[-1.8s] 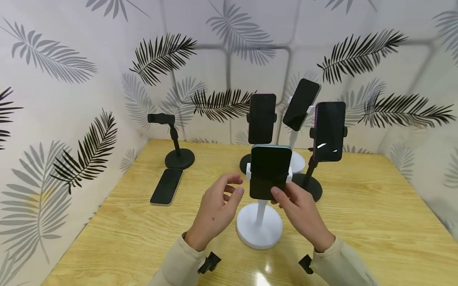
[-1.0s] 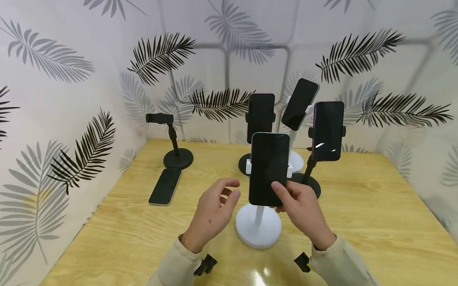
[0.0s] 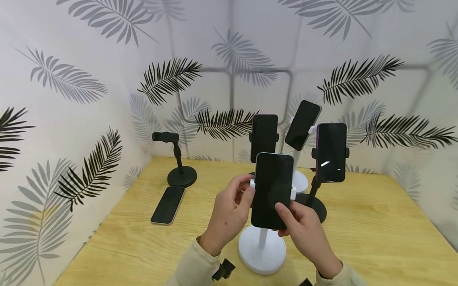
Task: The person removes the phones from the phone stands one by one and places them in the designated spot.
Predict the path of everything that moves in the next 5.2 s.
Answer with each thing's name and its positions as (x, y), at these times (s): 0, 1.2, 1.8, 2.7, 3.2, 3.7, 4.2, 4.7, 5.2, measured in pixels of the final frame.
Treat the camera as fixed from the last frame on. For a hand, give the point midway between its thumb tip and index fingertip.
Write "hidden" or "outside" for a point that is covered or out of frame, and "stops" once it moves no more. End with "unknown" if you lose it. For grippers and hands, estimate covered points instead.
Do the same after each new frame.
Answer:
left hand: (253, 180) (254, 179) (255, 178) (257, 177) (257, 175) (256, 173) (256, 172) (255, 171) (252, 171)
right hand: (273, 204) (271, 200) (268, 198) (266, 200) (267, 199) (267, 199) (267, 199) (266, 199) (263, 199)

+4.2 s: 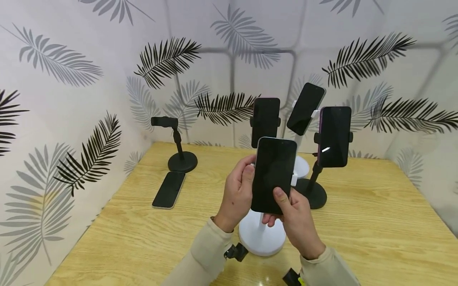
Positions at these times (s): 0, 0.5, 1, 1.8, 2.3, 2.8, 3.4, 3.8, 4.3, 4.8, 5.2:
black phone with teal edge: (274, 176) (273, 176) (270, 176) (262, 184) (275, 190) (303, 183) (305, 187) (304, 191) (300, 195) stops
white phone stand: (262, 222) (261, 223) (259, 224) (256, 232) (260, 235) (267, 202) (243, 186) (226, 170) (215, 157) (212, 149) (212, 151)
left hand: (257, 159) (256, 158) (253, 157) (255, 162) (255, 184) (270, 206) (249, 186) (233, 173) (222, 159) (219, 155) (220, 185)
right hand: (268, 185) (267, 186) (263, 186) (259, 196) (272, 202) (291, 200) (295, 200) (294, 204) (293, 208) (293, 211) (294, 212)

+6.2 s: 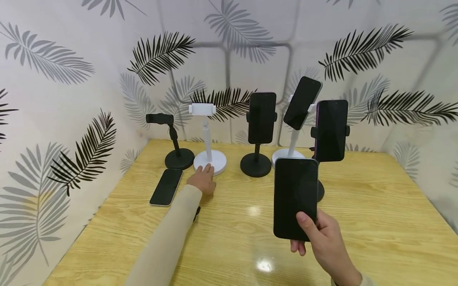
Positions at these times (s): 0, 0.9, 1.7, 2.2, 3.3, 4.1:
black phone with teal edge: (296, 199) (290, 195) (281, 197) (278, 202) (232, 200) (206, 195)
left hand: (217, 172) (245, 185) (262, 212) (264, 218) (224, 209) (206, 201)
right hand: (290, 212) (284, 209) (274, 208) (274, 213) (269, 209) (271, 219)

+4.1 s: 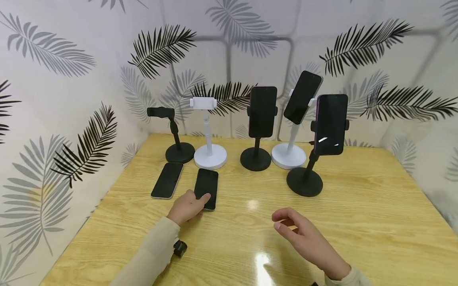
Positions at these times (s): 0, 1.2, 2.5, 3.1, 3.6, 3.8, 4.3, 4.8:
left hand: (206, 195) (210, 197) (241, 183) (241, 189) (238, 195) (235, 197) (235, 203) (227, 206)
right hand: (271, 212) (275, 213) (281, 209) (276, 201) (269, 175) (268, 165) (265, 151) (256, 139)

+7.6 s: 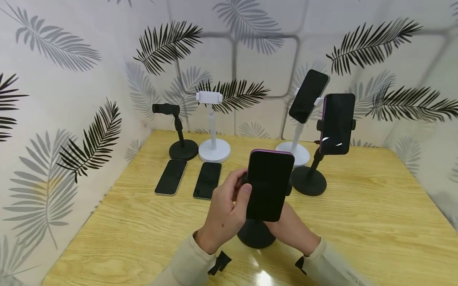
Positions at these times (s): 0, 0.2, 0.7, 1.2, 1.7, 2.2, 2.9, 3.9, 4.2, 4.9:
black phone with purple edge: (268, 185) (266, 185) (268, 187) (271, 187) (274, 187) (272, 188) (273, 187) (273, 187) (276, 187) (277, 189)
black phone stand: (256, 227) (257, 227) (258, 231) (261, 232) (264, 232) stops
left hand: (251, 174) (250, 176) (252, 178) (253, 174) (257, 172) (258, 173) (258, 169) (258, 169) (254, 165) (253, 166)

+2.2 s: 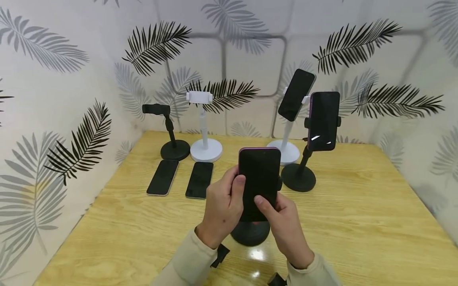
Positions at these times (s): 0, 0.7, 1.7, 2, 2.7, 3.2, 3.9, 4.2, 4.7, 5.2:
black phone with purple edge: (258, 184) (260, 184) (258, 184) (260, 184) (261, 186) (262, 186) (261, 187) (260, 188) (259, 189) (261, 196)
black phone stand: (250, 227) (251, 227) (250, 227) (251, 227) (252, 229) (253, 231) (251, 232) (250, 232) (250, 233) (242, 233)
left hand: (246, 170) (246, 167) (246, 167) (242, 163) (241, 164) (242, 164) (242, 164) (240, 165) (241, 168) (248, 186)

